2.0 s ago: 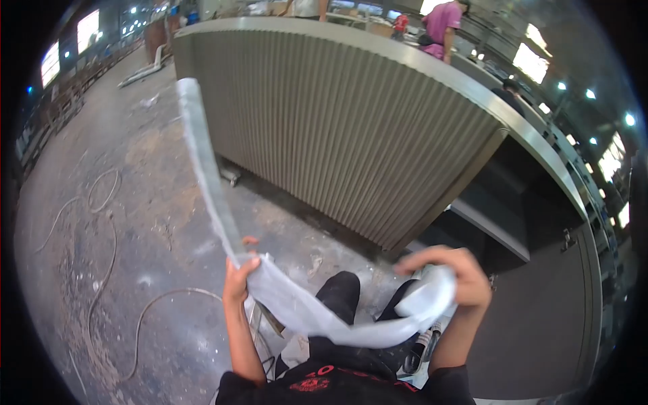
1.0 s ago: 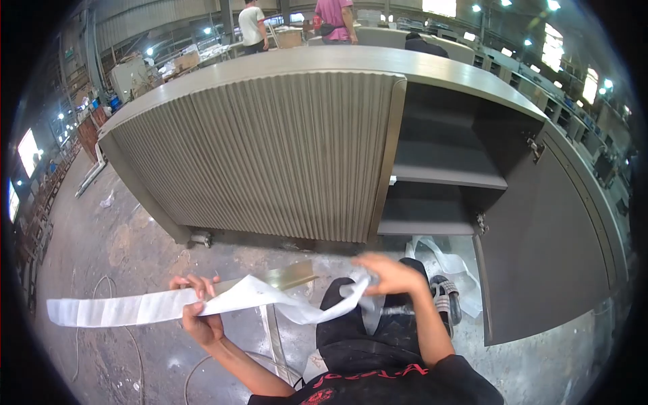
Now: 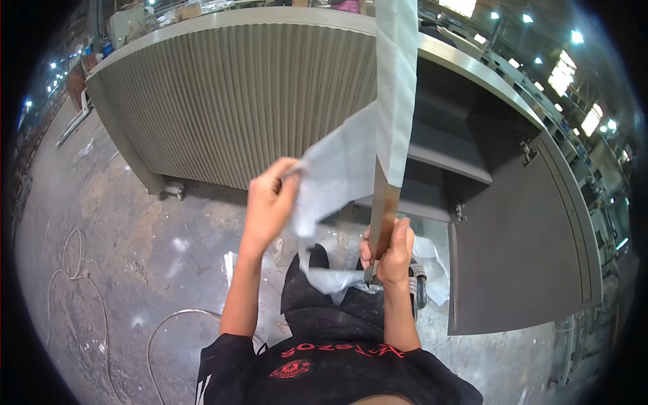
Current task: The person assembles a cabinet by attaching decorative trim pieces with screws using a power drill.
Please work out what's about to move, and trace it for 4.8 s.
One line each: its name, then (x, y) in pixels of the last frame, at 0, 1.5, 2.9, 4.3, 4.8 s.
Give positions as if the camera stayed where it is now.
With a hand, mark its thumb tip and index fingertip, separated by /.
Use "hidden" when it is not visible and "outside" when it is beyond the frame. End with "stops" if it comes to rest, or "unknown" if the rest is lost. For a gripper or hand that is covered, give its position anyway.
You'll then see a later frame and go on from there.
long brass-colored metal trim strip: (395, 137) (199, 234) (300, 290) (345, 240) (312, 269)
white protective wrapping strip: (334, 172) (119, 217) (198, 289) (258, 270) (258, 270)
left hand: (298, 181)/(306, 172) (92, 154)/(104, 150) (204, 280)/(200, 269) (398, 304)/(406, 293) (222, 198)/(224, 188)
right hand: (403, 218)/(369, 231) (333, 276)/(339, 277) (395, 300)/(408, 302) (421, 306)/(428, 321) (396, 315)/(408, 324)

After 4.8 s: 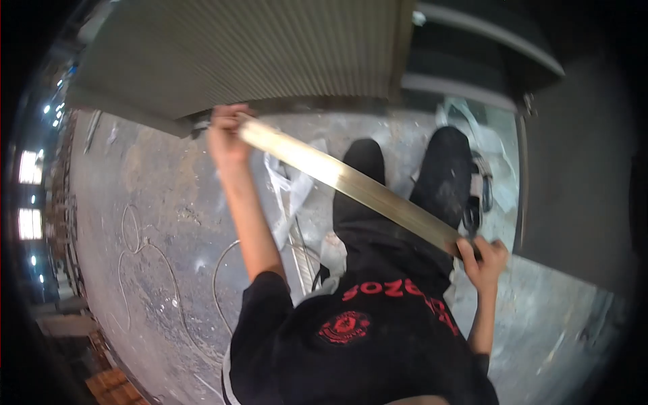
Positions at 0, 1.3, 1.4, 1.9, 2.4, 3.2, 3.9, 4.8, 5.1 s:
long brass-colored metal trim strip: (349, 182) (513, 130) (561, 149) (582, 332) (564, 336) (595, 291) (581, 334) (571, 340) (585, 349)
gray fluted cabinet door: (577, 182) (577, 182) (577, 182) (577, 182) (577, 182) (606, 239) (588, 215) (576, 235) (558, 214)
left hand: (228, 121)/(227, 109) (583, 174)/(565, 126) (624, 212)/(616, 150) unknown
right hand: (460, 240)/(472, 252) (458, 273)/(459, 269) (466, 281)/(472, 280) (500, 331)/(502, 335) (558, 337)/(559, 324) (586, 305)/(578, 286) (573, 348)/(564, 326) (571, 370)/(574, 337) unknown

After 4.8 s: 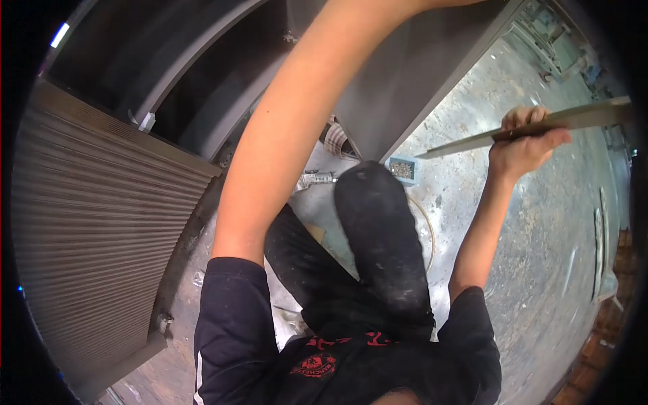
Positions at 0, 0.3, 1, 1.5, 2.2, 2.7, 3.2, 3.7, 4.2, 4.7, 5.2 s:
long brass-colored metal trim strip: (537, 125) (561, 116) (459, 81) (386, 78) (395, 29) (400, 27) (400, 25) (396, 28) (391, 38) (402, 52) (403, 96)
gray fluted cabinet door: (405, 71) (355, 92) (349, 45) (345, 42) hidden hidden hidden hidden (327, 56) (344, 68) (333, 99)
right hand: (574, 142)/(535, 117) (618, 141)/(569, 101) (448, 145)/(411, 127) (396, 146)/(379, 148) (385, 123)/(367, 124) (383, 124)/(367, 122) (376, 125)/(359, 124) (369, 125)/(358, 122) (363, 121)/(364, 122) (377, 121)/(393, 98) (354, 184)/(341, 190)

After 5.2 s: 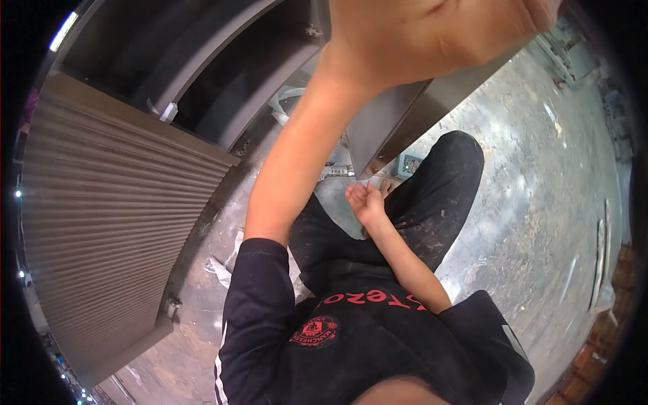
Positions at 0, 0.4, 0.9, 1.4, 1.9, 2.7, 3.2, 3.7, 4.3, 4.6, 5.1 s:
long brass-colored metal trim strip: (430, 106) (426, 105) (421, 121) (420, 107) (419, 106) (420, 113) (423, 118) (430, 122) (416, 110) (406, 108) (398, 98)
gray fluted cabinet door: (380, 116) (403, 114) outside hidden hidden hidden outside outside hidden hidden hidden
right hand: (370, 180)/(358, 184) (371, 172)/(360, 175) (376, 169)/(368, 180) (379, 173)/(373, 184) (372, 174)/(362, 181) (361, 184)/(358, 179) (372, 178)/(360, 179) (376, 171)/(360, 179) (373, 175)/(361, 176) stops

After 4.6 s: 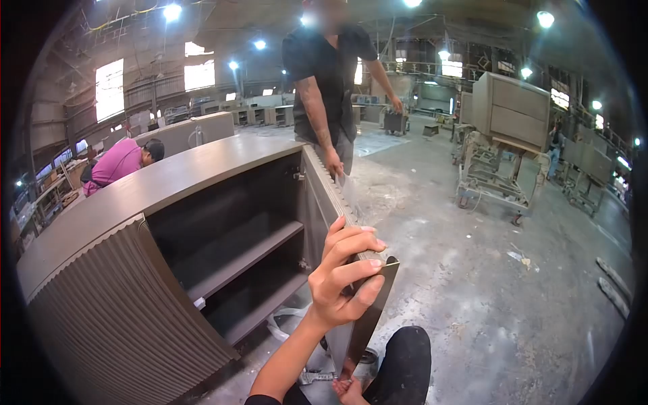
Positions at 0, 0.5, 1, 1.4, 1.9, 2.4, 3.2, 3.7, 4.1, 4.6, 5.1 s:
long brass-colored metal trim strip: (367, 324) (360, 319) (331, 303) (323, 299) (303, 305) (342, 324) (363, 326) (363, 329) (371, 328) (381, 302) (356, 307)
gray fluted cabinet door: (322, 228) (318, 204) (302, 176) (299, 209) (297, 250) (303, 207) (323, 218) (326, 227) (334, 239) (345, 262) (345, 262)
left hand: (382, 276)/(377, 263) (374, 274)/(371, 262) (374, 271)/(361, 252) (351, 262)/(353, 236) (361, 279)/(357, 245) (373, 281)/(361, 260) (376, 278)/(375, 264) (378, 273)/(349, 252) (371, 291)/(362, 266) (148, 222)/(134, 209) (150, 227)/(141, 220)
right hand: (350, 377)/(342, 378) (349, 376)/(342, 375) (349, 373)/(341, 377) (350, 373)/(343, 378) (349, 373)/(340, 377) (350, 375)/(343, 383) (351, 372)/(340, 377) (355, 370)/(346, 381) (351, 363)/(343, 369) (345, 366)/(339, 367) (345, 368)/(339, 368)

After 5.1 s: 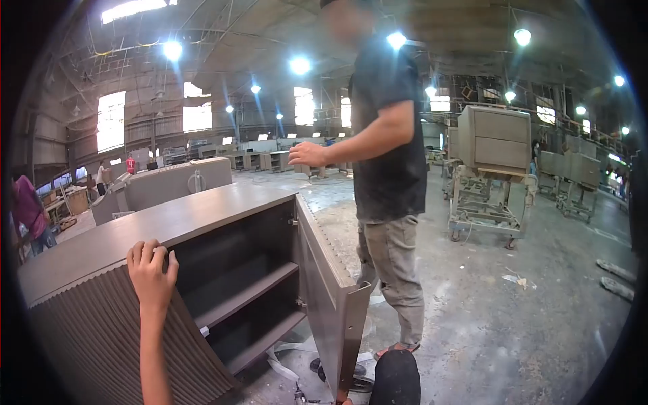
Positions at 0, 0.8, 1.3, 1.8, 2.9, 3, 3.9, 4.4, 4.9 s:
long brass-colored metal trim strip: (351, 339) (371, 337) (389, 324) (392, 327) (383, 333) (385, 332) (386, 333) (386, 332) (369, 341)
left hand: (169, 256)/(162, 250) (167, 254)/(159, 244) (198, 348)/(204, 349) (222, 385)/(232, 383) (231, 383)/(237, 378) (230, 383)/(236, 377) (230, 384)/(236, 379) (231, 384)/(237, 379) (255, 351)/(251, 341)

